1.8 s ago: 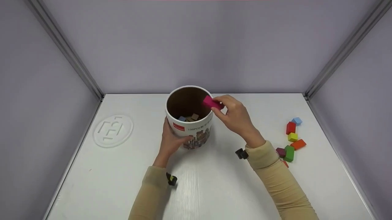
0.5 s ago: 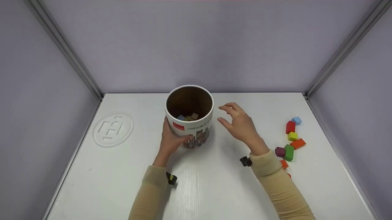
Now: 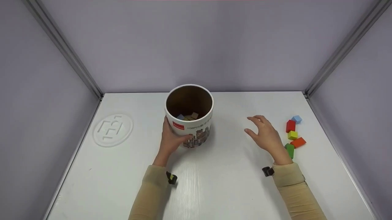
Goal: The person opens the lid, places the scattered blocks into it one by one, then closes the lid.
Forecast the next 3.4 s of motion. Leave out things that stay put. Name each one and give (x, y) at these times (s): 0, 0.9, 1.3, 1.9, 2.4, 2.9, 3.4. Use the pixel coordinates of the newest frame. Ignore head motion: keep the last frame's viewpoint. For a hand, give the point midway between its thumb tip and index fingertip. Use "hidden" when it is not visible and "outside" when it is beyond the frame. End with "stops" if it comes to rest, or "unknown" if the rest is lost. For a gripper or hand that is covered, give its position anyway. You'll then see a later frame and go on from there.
green rectangular block: (290, 150) (290, 150) (290, 150) (287, 157) (283, 153) (285, 147) (273, 128)
right hand: (246, 124) (274, 142) (278, 144) (277, 146) (279, 142) (283, 138) (278, 124)

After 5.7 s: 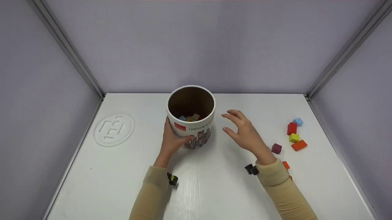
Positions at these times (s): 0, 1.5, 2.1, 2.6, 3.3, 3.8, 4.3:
small orange cube: (285, 165) (285, 165) (282, 165) (283, 165) (266, 138) (243, 113) (222, 102)

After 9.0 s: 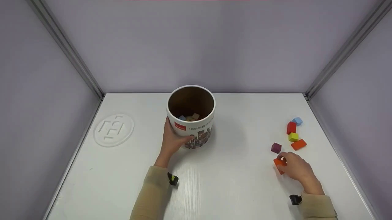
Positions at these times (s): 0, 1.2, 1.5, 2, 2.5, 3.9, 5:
orange rectangular block: (280, 166) (220, 104) (210, 105) hidden hidden hidden hidden
right hand: (277, 164) (216, 103) (206, 103) (206, 107) (230, 114) (265, 146) (269, 148)

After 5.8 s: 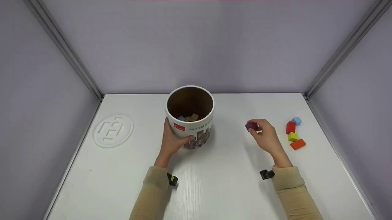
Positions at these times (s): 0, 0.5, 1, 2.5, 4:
purple cube: (251, 126) (230, 112) (214, 105) (191, 119) (191, 119)
right hand: (249, 126) (228, 112) (212, 105) (258, 126) (282, 139)

